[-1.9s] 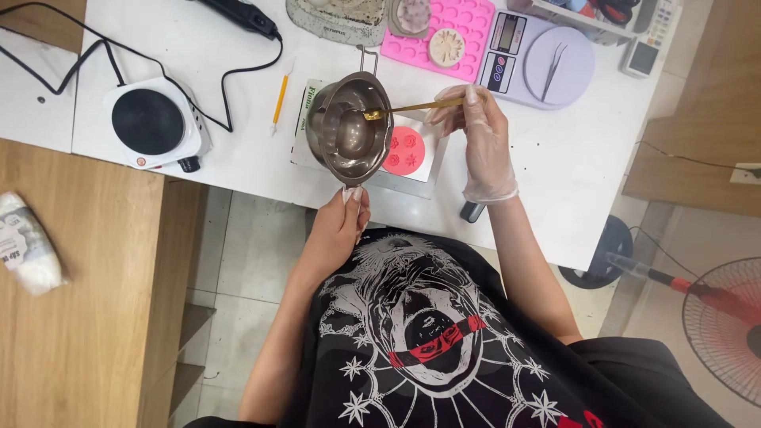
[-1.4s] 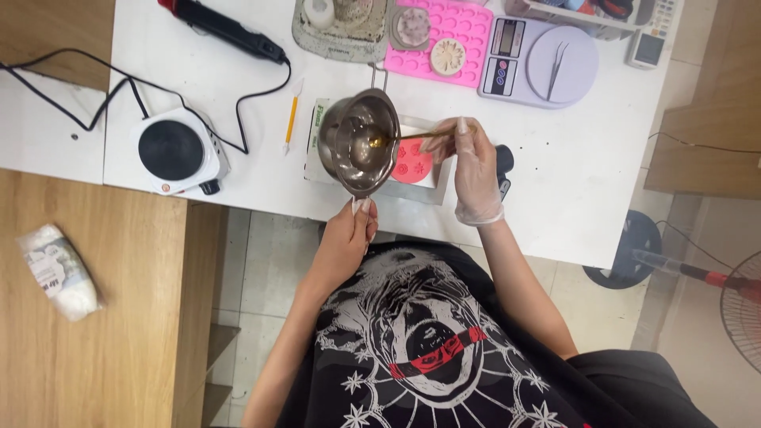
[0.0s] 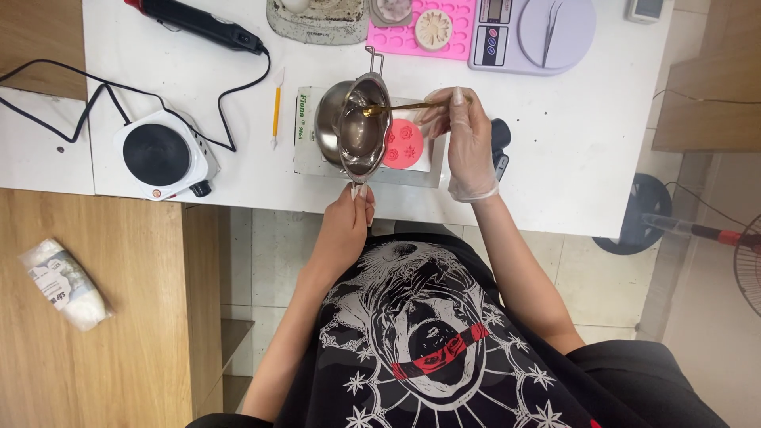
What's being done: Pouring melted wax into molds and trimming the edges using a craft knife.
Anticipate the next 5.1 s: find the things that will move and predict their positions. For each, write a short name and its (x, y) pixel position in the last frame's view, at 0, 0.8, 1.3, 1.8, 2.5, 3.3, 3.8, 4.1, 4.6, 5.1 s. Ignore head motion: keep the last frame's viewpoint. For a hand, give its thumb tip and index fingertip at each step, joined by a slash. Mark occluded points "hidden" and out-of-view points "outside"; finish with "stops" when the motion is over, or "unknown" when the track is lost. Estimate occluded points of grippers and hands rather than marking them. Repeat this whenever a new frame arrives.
stainless steel melting pot: (353, 126) (356, 126) (357, 125) (360, 125) (361, 123) (362, 121) (357, 120) (350, 121) (371, 119) (378, 119)
long gold spoon: (411, 106) (411, 107) (412, 106) (414, 106) (416, 105) (420, 102) (420, 100) (422, 100) (434, 99) (438, 101)
left hand: (361, 191)/(368, 206) (362, 191)/(367, 205) (361, 193)/(368, 202) (360, 195)/(367, 202) (364, 189)/(368, 203) (364, 186)/(367, 199) (361, 184)/(367, 201) (360, 183)/(368, 203) (377, 183)/(380, 200) (377, 188)/(381, 196)
right hand: (459, 94)/(434, 101) (456, 94)/(431, 100) (457, 93)/(432, 98) (460, 94)/(434, 99) (462, 93)/(436, 98) (464, 90)/(437, 95) (465, 86)/(436, 94) (470, 85)/(440, 94) (481, 89)/(453, 94) (485, 90)/(457, 94)

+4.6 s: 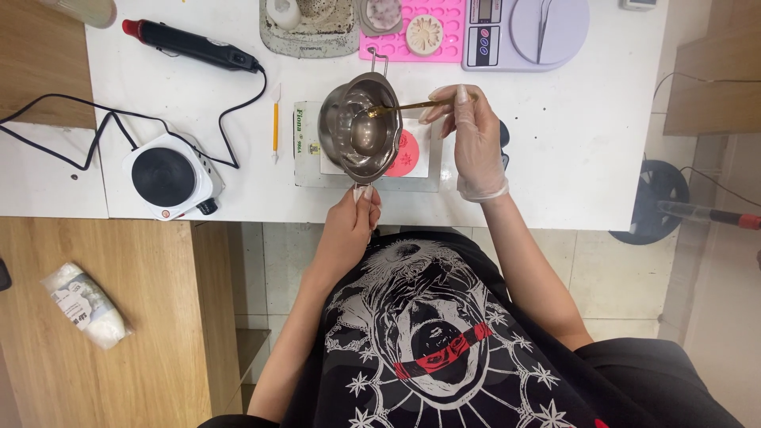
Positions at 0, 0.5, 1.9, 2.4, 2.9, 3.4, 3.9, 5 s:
stainless steel melting pot: (359, 128) (366, 127) (372, 126) (358, 125) (323, 135) (309, 145) (315, 147) (323, 146)
long gold spoon: (419, 105) (423, 106) (425, 104) (413, 101) (377, 107) (359, 115) (362, 118) (370, 115)
left hand: (369, 191)/(374, 207) (369, 195)/(375, 203) (371, 193)/(375, 202) (366, 189)/(372, 204) (339, 197)/(349, 214) (325, 206)/(334, 221) (329, 211)/(337, 220) (335, 209)/(342, 219)
right hand: (464, 92)/(437, 98) (468, 91)/(442, 97) (469, 91)/(444, 97) (459, 83)/(432, 94) (410, 83)/(388, 97) (387, 93)/(369, 105) (393, 95)/(374, 106) (402, 92)/(383, 104)

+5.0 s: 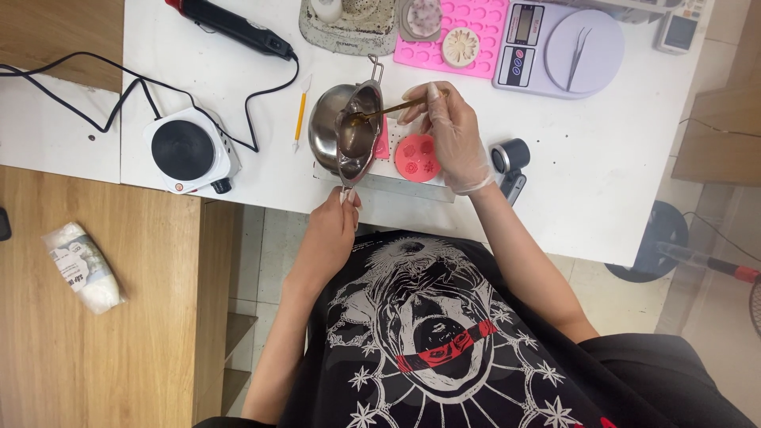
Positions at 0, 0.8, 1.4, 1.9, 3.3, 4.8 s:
stainless steel melting pot: (346, 132) (331, 126) (318, 107) (332, 109) (338, 113) (332, 110)
long gold spoon: (398, 107) (382, 101) (371, 84) (385, 90) stops
left hand: (350, 196)/(354, 207) (341, 187)/(349, 205) (326, 175)/(336, 190) (337, 174)/(344, 191) (337, 184)/(345, 192) (337, 178)/(345, 191)
right hand: (433, 88)/(411, 99) (410, 75)/(391, 90) (401, 56)/(384, 69) (418, 67)/(399, 79) (427, 71)/(405, 82) (420, 71)/(401, 82)

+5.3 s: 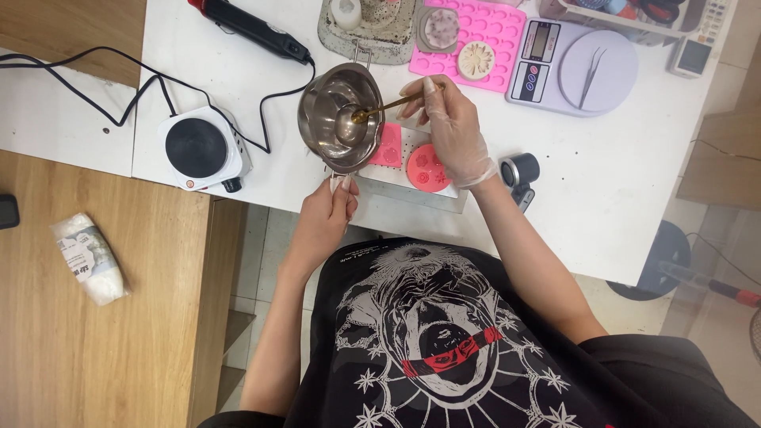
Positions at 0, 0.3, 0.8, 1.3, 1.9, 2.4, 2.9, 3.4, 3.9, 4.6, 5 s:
stainless steel melting pot: (341, 118) (336, 129) (340, 136) (347, 135) (333, 130) (314, 134) (228, 127) (180, 136) (189, 142) (201, 153) (201, 153)
long gold spoon: (397, 102) (391, 112) (390, 118) (394, 116) (390, 114) (405, 106) (442, 107) (467, 118) (463, 120) (440, 136) (442, 140)
left hand: (345, 182)/(352, 197) (340, 192)/(346, 207) (345, 198)/(349, 212) (345, 202)/(350, 207) (340, 193)/(347, 207) (324, 190)/(339, 204) (243, 175)/(270, 184) (199, 174)/(221, 181) (216, 176)/(237, 187) (157, 203)/(139, 203) (192, 187)/(170, 185)
right hand: (429, 84)/(408, 93) (422, 92)/(401, 104) (422, 97)/(401, 109) (426, 97)/(406, 107) (422, 94)/(401, 106) (451, 81)/(422, 95) (491, 89)/(466, 96) (520, 115)/(494, 117) (509, 115)/(487, 118) (443, 126)/(441, 133) (444, 133)/(447, 135)

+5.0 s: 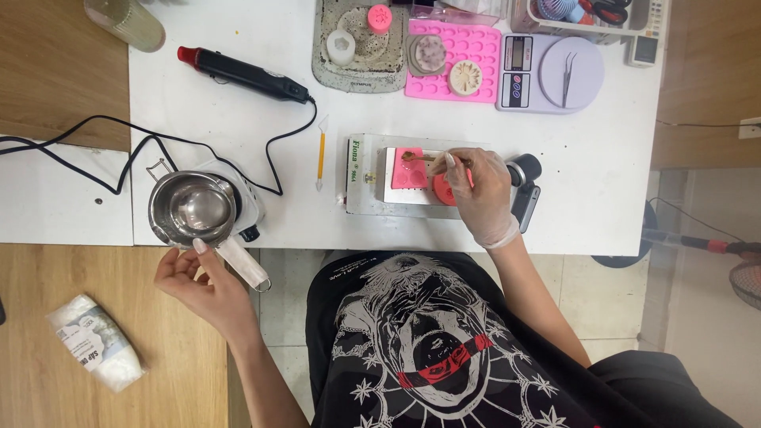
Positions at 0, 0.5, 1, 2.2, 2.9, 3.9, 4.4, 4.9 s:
long gold spoon: (438, 159) (453, 161) (477, 142) (202, 191) stops
yellow craft knife: (321, 156) (321, 156) (321, 156) (321, 156) hidden (362, 213) (511, 161) (467, 143)
left hand: (203, 246)/(179, 248) (232, 234)/(205, 235) (265, 215)/(236, 211) (227, 262)/(172, 279) (230, 249)/(153, 260) (357, 225)/(314, 184) (411, 188)/(401, 124) (415, 193)/(403, 144)
right hand: (447, 158)/(448, 158) (467, 156)/(467, 161) (540, 107)/(508, 132) (207, 194)/(207, 199) (301, 147)/(293, 132) (369, 228)/(348, 213) (520, 171)/(506, 164) (464, 149)/(454, 139)

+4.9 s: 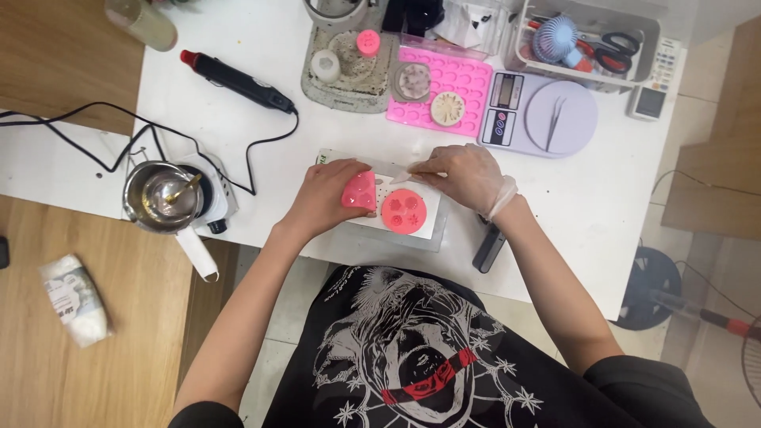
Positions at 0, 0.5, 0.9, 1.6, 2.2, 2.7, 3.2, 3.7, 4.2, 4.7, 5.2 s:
left hand: (370, 217)/(366, 169) (371, 215)/(369, 167) (377, 215)/(377, 167) (371, 214)/(376, 168) (376, 168)/(373, 169) (376, 165)/(371, 165) (378, 163)/(380, 162) (380, 161)/(383, 163) (380, 149)/(383, 165) (382, 180)/(383, 168) (385, 173)/(382, 167)
right hand: (419, 181)/(413, 171) (415, 180)/(411, 172) (411, 178)/(406, 169) (405, 177)/(402, 167) (406, 173)/(405, 165) (410, 181)/(409, 173) (408, 182)/(407, 173) (406, 184)/(406, 175) (409, 175)/(408, 167) (411, 181)/(411, 172) (422, 180)/(420, 167)

